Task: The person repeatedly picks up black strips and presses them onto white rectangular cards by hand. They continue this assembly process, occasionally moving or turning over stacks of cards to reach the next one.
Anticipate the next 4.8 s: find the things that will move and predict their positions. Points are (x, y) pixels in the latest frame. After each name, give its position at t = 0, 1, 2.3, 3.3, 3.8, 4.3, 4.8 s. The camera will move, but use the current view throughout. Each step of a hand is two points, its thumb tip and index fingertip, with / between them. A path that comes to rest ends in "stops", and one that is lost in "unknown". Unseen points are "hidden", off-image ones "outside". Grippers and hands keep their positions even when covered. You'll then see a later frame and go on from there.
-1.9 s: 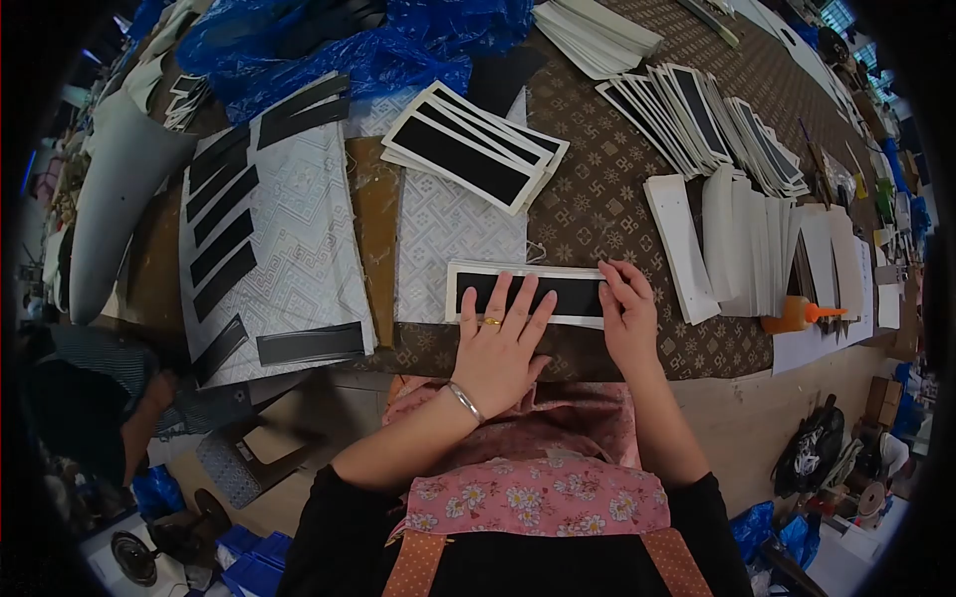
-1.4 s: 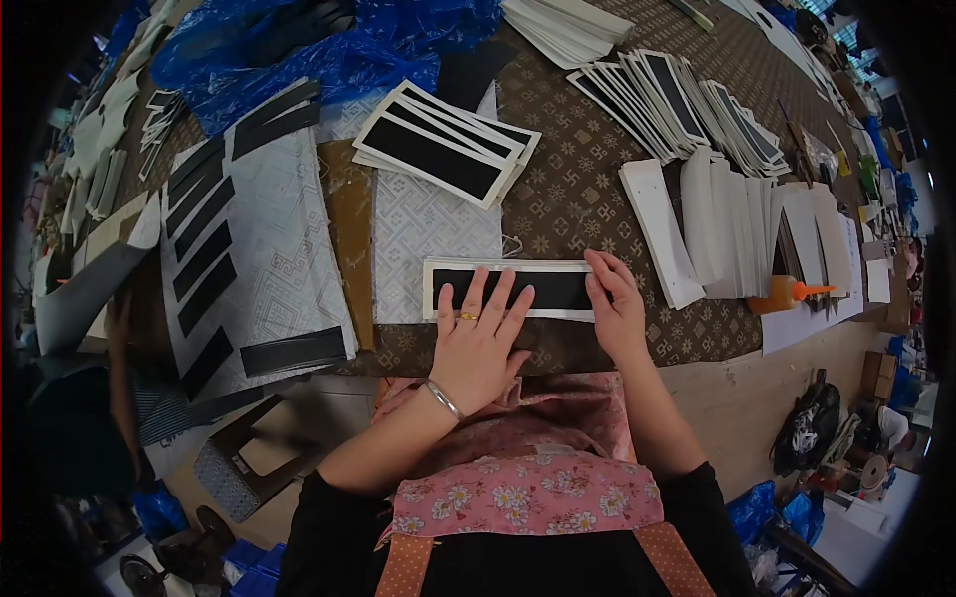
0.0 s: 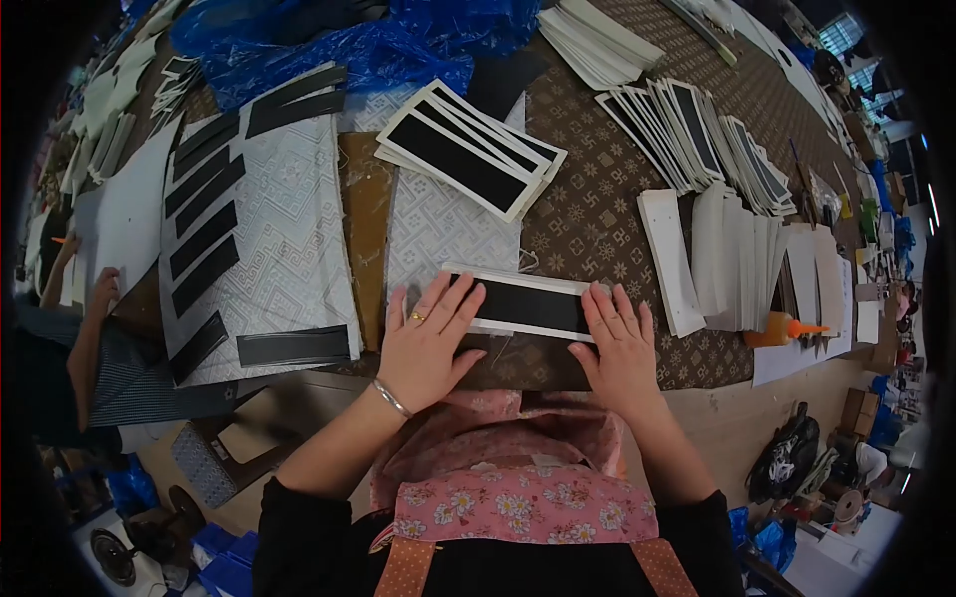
white card with black strip: (523, 306) (461, 147) (513, 128) (760, 162) stops
bunch of white cards with black strips: (471, 151) (471, 151) (491, 123) (752, 164) (756, 158) stops
black strip: (293, 346) (293, 346) (293, 346) (293, 346) (293, 346) (285, 359) (516, 321)
white rectangular card: hidden (518, 304) (518, 304) (518, 304) (518, 304) (501, 299) (510, 283)
left hand: (476, 357)/(482, 291) (375, 421)/(363, 402) (356, 15)/(359, 6) (362, 373)/(358, 363) (328, 415)/(321, 388) (324, 378)/(321, 327) (484, 358)/(467, 280)
right hand: (571, 347)/(586, 294) (464, 183)/(500, 109) (510, 184)/(534, 103) (749, 153)/(773, 139) (561, 352)/(541, 281) (539, 334)/(544, 262) (525, 362)/(530, 324)

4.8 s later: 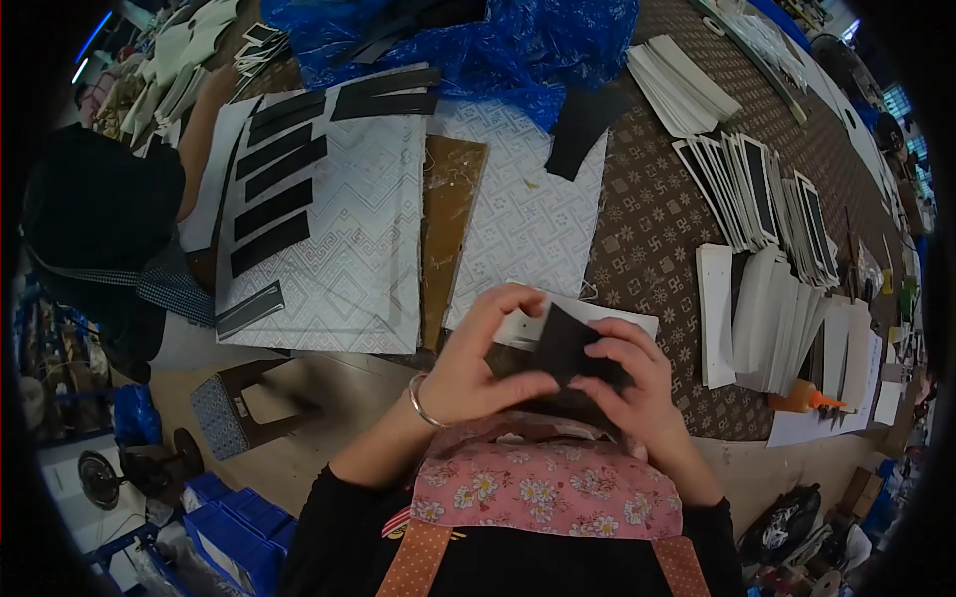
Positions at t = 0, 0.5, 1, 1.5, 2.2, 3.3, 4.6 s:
black strip: (575, 351) (570, 323) (573, 325) (575, 322) (571, 326) (614, 201) (614, 201)
white rectangular card: (580, 318) (575, 324) (578, 325) (580, 323) (573, 326) (614, 201) (614, 201)
left hand: (543, 379)/(543, 308) (504, 320)/(504, 280) (503, 319)/(506, 281) (506, 315)/(504, 280) (504, 315)/(503, 283) (571, 381)/(590, 326) (261, 328)/(260, 271)
right hand: (574, 388)/(586, 355) (573, 347)/(572, 321) (570, 349)/(567, 322) (569, 345)/(569, 320) (636, 344)/(657, 316) (593, 366)/(598, 327) (637, 332)/(646, 292)

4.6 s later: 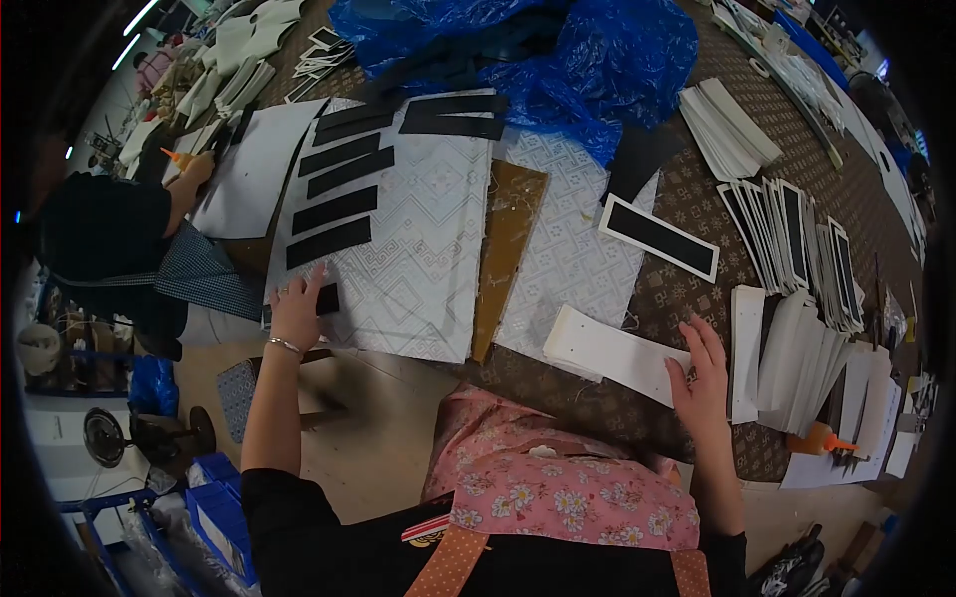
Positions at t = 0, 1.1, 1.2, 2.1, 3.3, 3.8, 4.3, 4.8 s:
black strip: (302, 304) (625, 353) (622, 350) (621, 355) stops
left hand: (309, 322)/(316, 267) (572, 381)/(573, 294) (548, 355)/(549, 288) (555, 339)/(554, 298) (565, 351)/(584, 330) (608, 412)/(634, 359) (585, 378)/(609, 347) (581, 370)/(605, 347)
right hand: (672, 362)/(683, 325) (615, 398)/(635, 369) (629, 383)/(640, 358) (644, 373)/(666, 337) (663, 378)/(685, 352) (618, 410)/(644, 362) (630, 400)/(639, 362) unknown

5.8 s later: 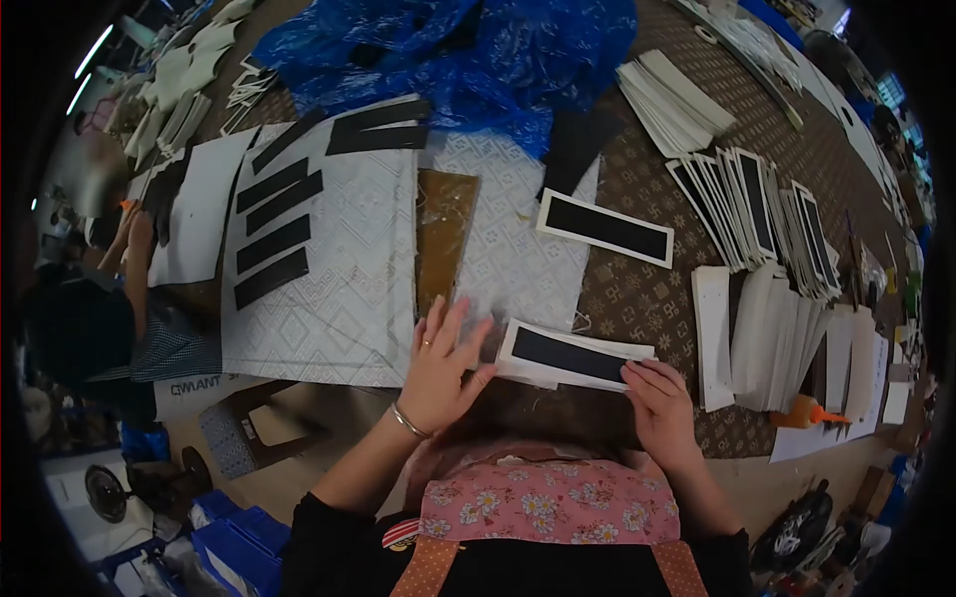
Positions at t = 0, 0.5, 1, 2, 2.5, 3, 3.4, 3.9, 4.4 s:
black strip: (575, 357) (604, 221) stops
white rectangular card: (575, 357) (604, 221) stops
black strip: (376, 140) (372, 136) (533, 268) (569, 365) (564, 363) (569, 365) stops
left hand: (491, 366)/(490, 318) (412, 155)/(415, 111) (538, 303)/(564, 219) (504, 361)/(504, 316) (489, 350)/(502, 323) (505, 359)/(502, 323) stops
right hand: (628, 392)/(623, 371) (653, 336)/(662, 299) (598, 357)/(612, 304) (567, 389)/(564, 360) (558, 385)/(553, 358) (556, 386)/(552, 359) (620, 374)/(643, 335) (630, 380)/(648, 349) (626, 384)/(645, 350)

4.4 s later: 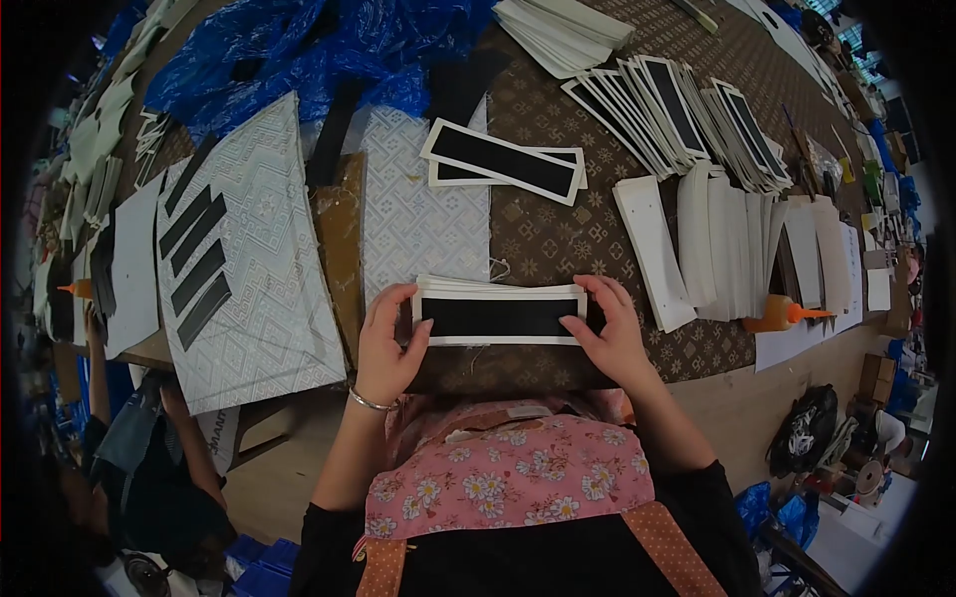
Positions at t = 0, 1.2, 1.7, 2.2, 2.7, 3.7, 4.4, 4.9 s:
black strip: (499, 318) (500, 318) (500, 318) (502, 318) (518, 202) stops
white rectangular card: (499, 318) (500, 318) (500, 318) (502, 318) (518, 202) stops
black strip: (335, 136) (335, 136) (335, 136) (335, 136) (337, 125) (493, 314) stops
left hand: (424, 325)/(412, 288) (500, 353)/(518, 312) (492, 335)/(501, 317) (425, 332)/(434, 313) (344, 158)/(307, 124) (412, 330)/(401, 280) (418, 323)/(405, 281) (426, 323)/(406, 279)
right hand: (565, 322)/(578, 282) (552, 346)/(554, 308) (533, 336)/(530, 311) (548, 343)/(550, 302) (563, 250)/(575, 185) (503, 341)/(487, 320) (503, 340)/(485, 320) (564, 311)/(575, 275)

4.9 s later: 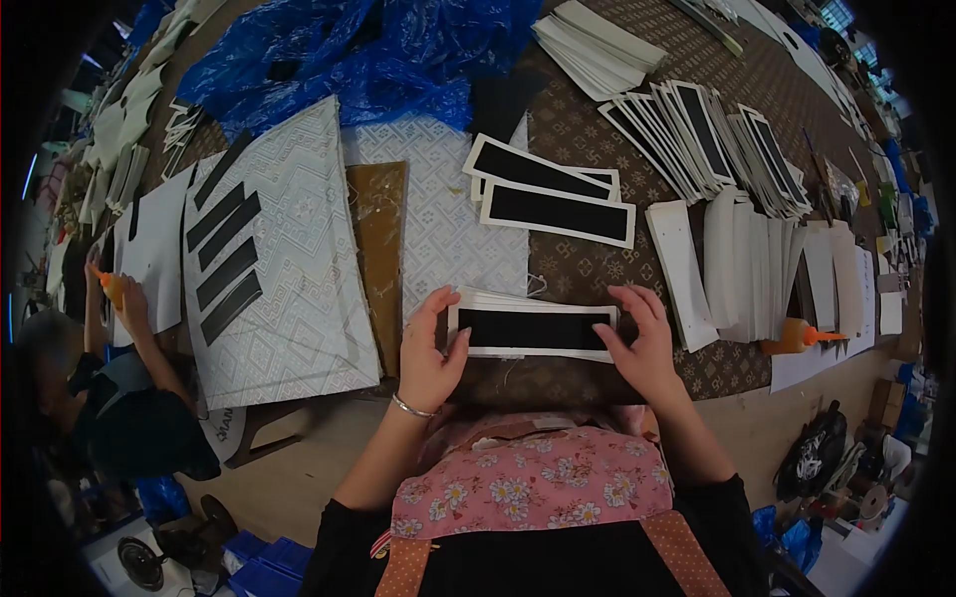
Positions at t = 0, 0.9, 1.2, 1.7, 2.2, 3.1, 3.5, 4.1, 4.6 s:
black strip: (533, 330) (536, 329) (534, 330) (523, 331) (557, 213) stops
white rectangular card: (533, 330) (535, 329) (534, 330) (523, 331) (557, 213) stops
black strip: (230, 307) (230, 307) (230, 307) (230, 307) (231, 309) (547, 316) (528, 330) stops
left hand: (463, 334)/(447, 289) (465, 345)/(498, 329) (526, 355)/(546, 335) (437, 357)/(442, 320) (245, 318)/(233, 262) (458, 353)/(434, 282) (455, 337)/(435, 293) (460, 331)/(439, 292) (459, 329)/(441, 291)
right hand: (597, 327)/(609, 294) (601, 333)/(597, 319) (570, 342)/(560, 327) (562, 354)/(564, 317) (606, 261)/(636, 194) (552, 356)/(561, 319) (523, 354)/(514, 327) (520, 351)/(515, 324) (569, 340)/(574, 303)

